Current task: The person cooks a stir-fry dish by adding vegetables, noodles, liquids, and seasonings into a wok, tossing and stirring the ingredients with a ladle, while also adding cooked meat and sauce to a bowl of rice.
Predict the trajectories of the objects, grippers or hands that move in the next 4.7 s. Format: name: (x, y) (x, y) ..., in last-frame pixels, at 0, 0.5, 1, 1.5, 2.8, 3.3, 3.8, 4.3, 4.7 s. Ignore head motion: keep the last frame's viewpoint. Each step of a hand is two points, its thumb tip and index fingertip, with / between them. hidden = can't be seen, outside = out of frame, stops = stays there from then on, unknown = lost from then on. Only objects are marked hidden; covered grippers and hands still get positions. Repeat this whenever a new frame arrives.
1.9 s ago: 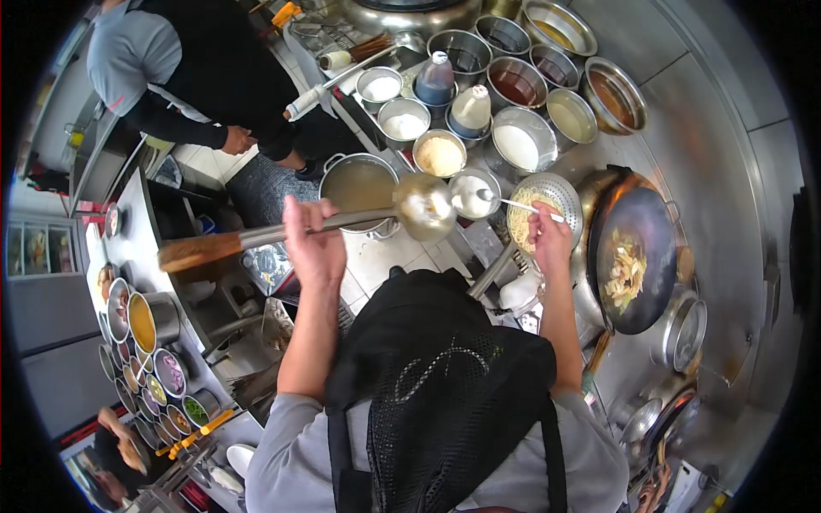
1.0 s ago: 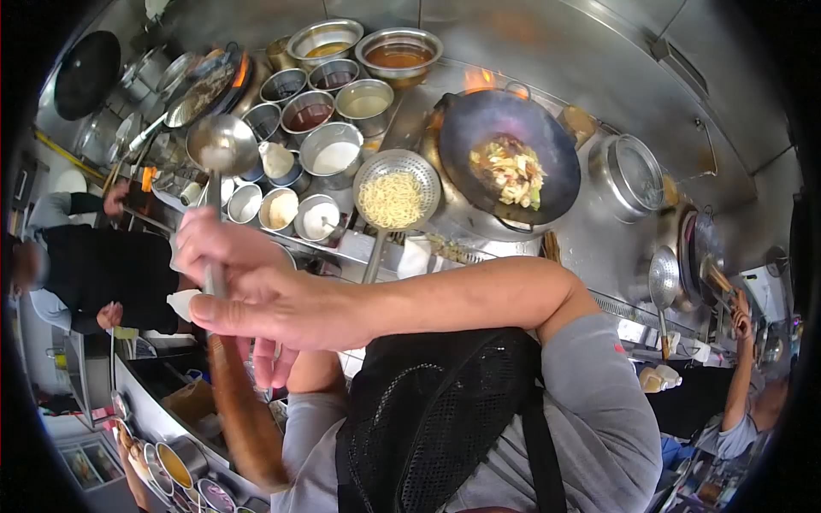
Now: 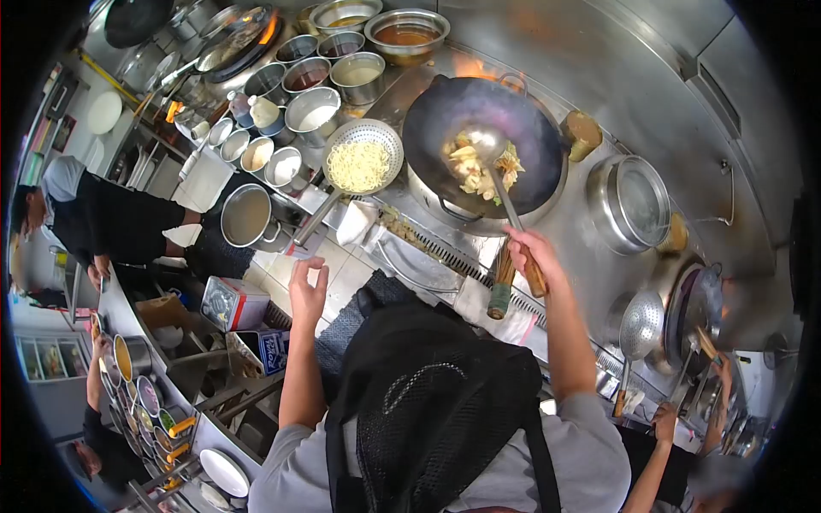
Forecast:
long steel ladle with wooden handle: (507, 203) (510, 198) (472, 186) (503, 174) (550, 231) (535, 218) (510, 173) (527, 205) (532, 223)
perforated steel strainer with metal handle: (362, 159) (362, 158) (368, 162) (362, 164) (478, 139) (468, 104) (356, 160) stops
portion of pale yellow noodles: (358, 165) (357, 164) (362, 170) (358, 172) (474, 154) stops
left hand: (325, 270)/(319, 264) (305, 235)/(302, 229) (312, 222)/(317, 229) (319, 227)/(319, 228) (419, 196)/(413, 175) (410, 193)/(400, 171) (336, 237)/(332, 235) (346, 212)/(345, 191) (450, 248)/(457, 225)
right hand: (514, 234)/(507, 235) (506, 241)/(515, 221) (498, 210)/(478, 207) (500, 210)/(514, 190) (550, 301)/(560, 279) (531, 280)/(538, 255) (521, 216)/(525, 195) (587, 282)/(574, 243) (554, 287)/(560, 256)

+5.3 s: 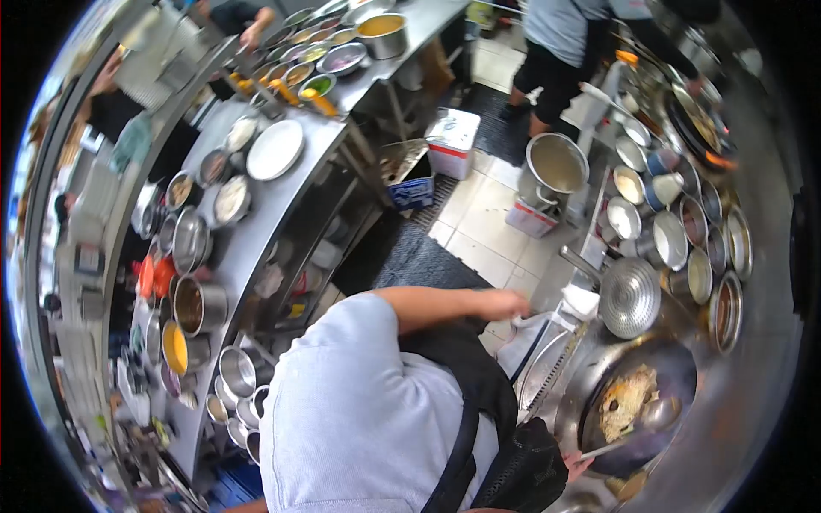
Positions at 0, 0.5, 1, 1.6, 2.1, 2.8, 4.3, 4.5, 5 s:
long steel ladle with wooden handle: (616, 444) (617, 422) (608, 377) hidden hidden (601, 400) (616, 452) (607, 442) (591, 499)
portion of pale yellow noodles: (627, 401) (627, 401) (627, 401) (627, 401) (627, 401) (627, 401) (627, 401) (627, 418) (725, 377)
handful of green scallion pieces: hidden (317, 87) (317, 87) (333, 91) (328, 89) (312, 74) (644, 415) stops
folded white cloth: (579, 303) (579, 303) (579, 303) (579, 303) (579, 303) (579, 303) (579, 303) (579, 303) (583, 320)
left hand: (513, 317)/(523, 315) (397, 273)/(401, 261) (324, 78)/(322, 72) (328, 98)/(329, 95) (320, 94)/(324, 90) (304, 70)/(303, 69) (645, 368)/(655, 363) (591, 307)/(608, 295) (573, 321)/(590, 308)
right hand: (585, 451)/(594, 455) (625, 394)/(645, 400) (555, 271)/(574, 265) (523, 265)/(537, 260) (524, 296)/(538, 292) (521, 326)/(533, 321) (589, 458)/(596, 460) (569, 464)/(590, 463) outside

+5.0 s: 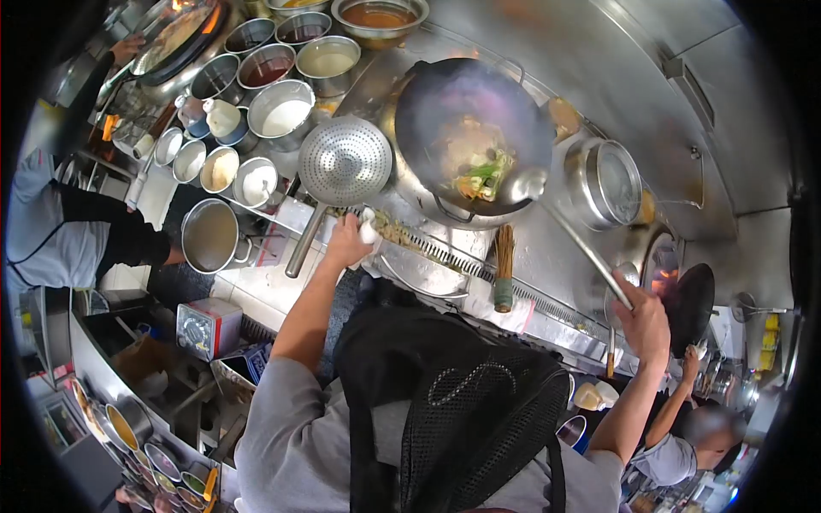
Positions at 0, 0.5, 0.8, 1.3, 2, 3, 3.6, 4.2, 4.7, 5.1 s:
long steel ladle with wooden handle: (584, 246) (536, 192) (498, 189) (498, 176) (577, 267) (538, 171) (521, 223) (551, 226) (509, 198) (529, 167)
portion of pale yellow noodles: (476, 159) (476, 159) (458, 121) (460, 141) (486, 157) (466, 148) (480, 149) (486, 153) (479, 143) (472, 147)
handful of green scallion pieces: (485, 173) (485, 173) (485, 173) (485, 173) hidden (460, 146) (478, 148) (497, 151) (471, 105) (455, 111)
folded white cloth: (368, 231) (353, 240) (343, 246) (375, 248) (449, 216) (441, 209) stops
left hand: (370, 244)/(354, 223) (358, 243)/(351, 217) (347, 249)/(350, 224) (372, 229)/(378, 224) (460, 204)/(451, 202) (449, 200)/(433, 195) (449, 198)/(446, 198) stops
right hand: (616, 306)/(617, 271) (520, 242)/(529, 229) (500, 233)/(503, 217) (500, 213)/(505, 197) (606, 321)/(608, 290) (532, 212)/(542, 198) (559, 276)/(552, 256) (572, 275)/(574, 254) (512, 232)/(517, 216) (529, 198)/(536, 186)

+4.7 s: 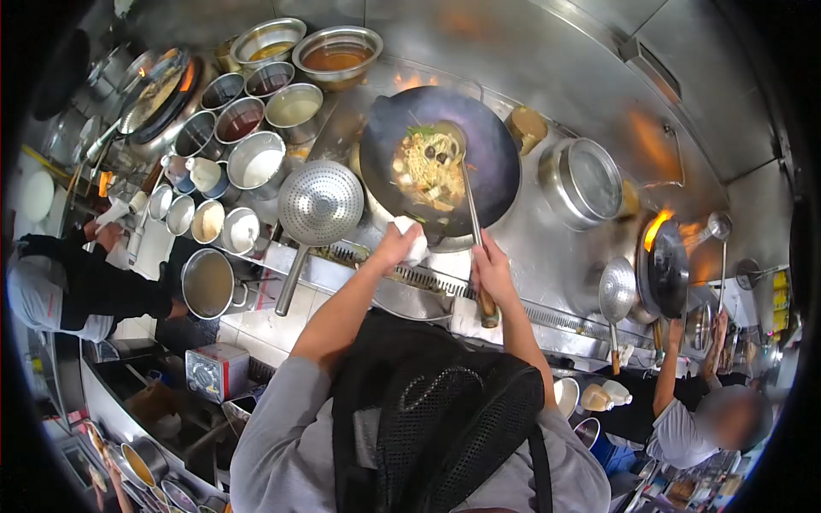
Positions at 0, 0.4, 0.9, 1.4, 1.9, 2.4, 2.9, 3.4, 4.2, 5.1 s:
long steel ladle with wooden handle: (472, 215) (490, 181) (493, 240) (531, 266) (521, 224) (506, 202) (464, 213) (479, 248) (463, 218) (498, 241)
portion of pale yellow noodles: (431, 168) (429, 173) (433, 174) (419, 174) (419, 174) (419, 174) (410, 190) (405, 192) (415, 193) (424, 184)
handful of green scallion pieces: (421, 133) (408, 142) (417, 156) (426, 170) (435, 184) (435, 184) hidden hidden hidden hidden
folded white cloth: (410, 240) (411, 238) (360, 267) (324, 278) (324, 288) (321, 292) (324, 296) (330, 285) stops
left hand: (419, 224)/(413, 226) (418, 222)/(412, 226) (344, 247)/(368, 249) (319, 267)/(326, 260) (326, 285)/(321, 267) (324, 289)/(315, 269) (328, 295)/(319, 276) (339, 284)/(323, 268) (334, 289)/(315, 273) (330, 290)/(321, 271)
right hand: (479, 248)/(484, 231) (493, 212)/(500, 198) (540, 288)/(532, 267) (575, 316)/(574, 289) (517, 269)/(528, 250) (505, 237)/(512, 223) (489, 257)/(491, 237) (482, 298)/(487, 280) (480, 255)/(480, 232) (517, 290)/(522, 268)

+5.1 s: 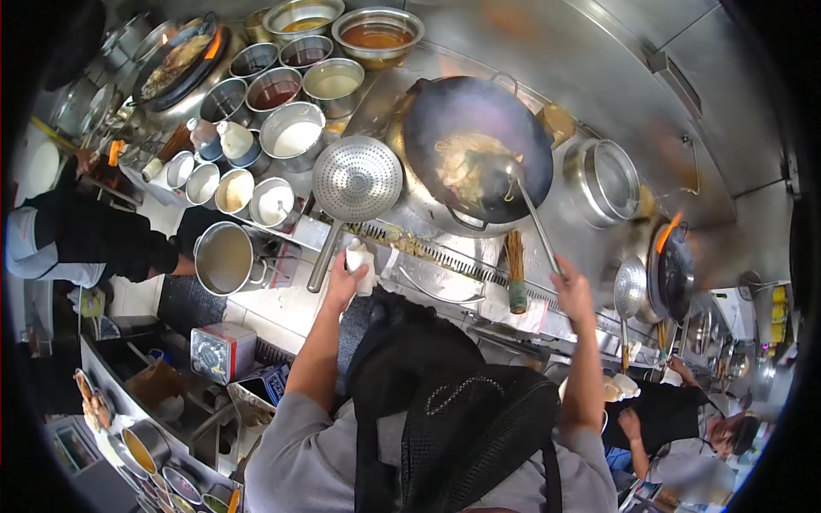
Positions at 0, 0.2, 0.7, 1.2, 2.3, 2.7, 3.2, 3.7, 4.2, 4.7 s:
long steel ladle with wooden handle: (539, 228) (535, 206) (532, 180) (522, 216) (513, 187) (516, 171) (552, 211) (562, 265) (538, 273) (543, 273)
folded white cloth: (361, 265) (362, 265) (349, 275) (364, 263) (466, 226) (461, 221) (462, 222) (362, 268) (366, 250) (368, 251)
left hand: (367, 267)/(356, 248) (367, 267)/(355, 246) (348, 269)/(346, 256) (356, 250)/(361, 243) (471, 211)/(459, 214) (464, 211)/(447, 210) (466, 215)/(441, 218) (364, 267)/(349, 252) (368, 260)/(353, 240) (364, 252)/(350, 237)
right hand: (555, 276)/(560, 256) (522, 241)/(531, 229) (531, 203)/(536, 195) (563, 274)/(559, 250) (528, 230)/(527, 213) (523, 206)/(525, 190) (559, 264)/(564, 244) (547, 300)/(560, 289) (528, 309)/(534, 296) (536, 306)/(544, 293)

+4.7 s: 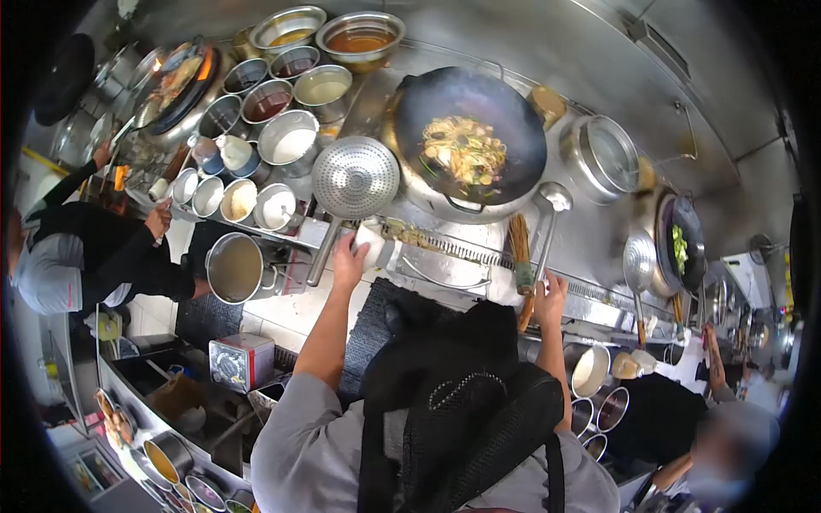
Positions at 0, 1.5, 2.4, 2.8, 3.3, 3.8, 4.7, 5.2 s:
left hand: (367, 246)/(352, 233) (388, 423)/(369, 420) outside outside outside outside outside outside
right hand: (541, 284)/(548, 270) (414, 380)/(401, 378) (367, 399)/(363, 392) (358, 396)/(354, 390) (355, 405)/(350, 399) (362, 403)/(357, 397) (361, 421)/(356, 414) (375, 388)/(370, 384)

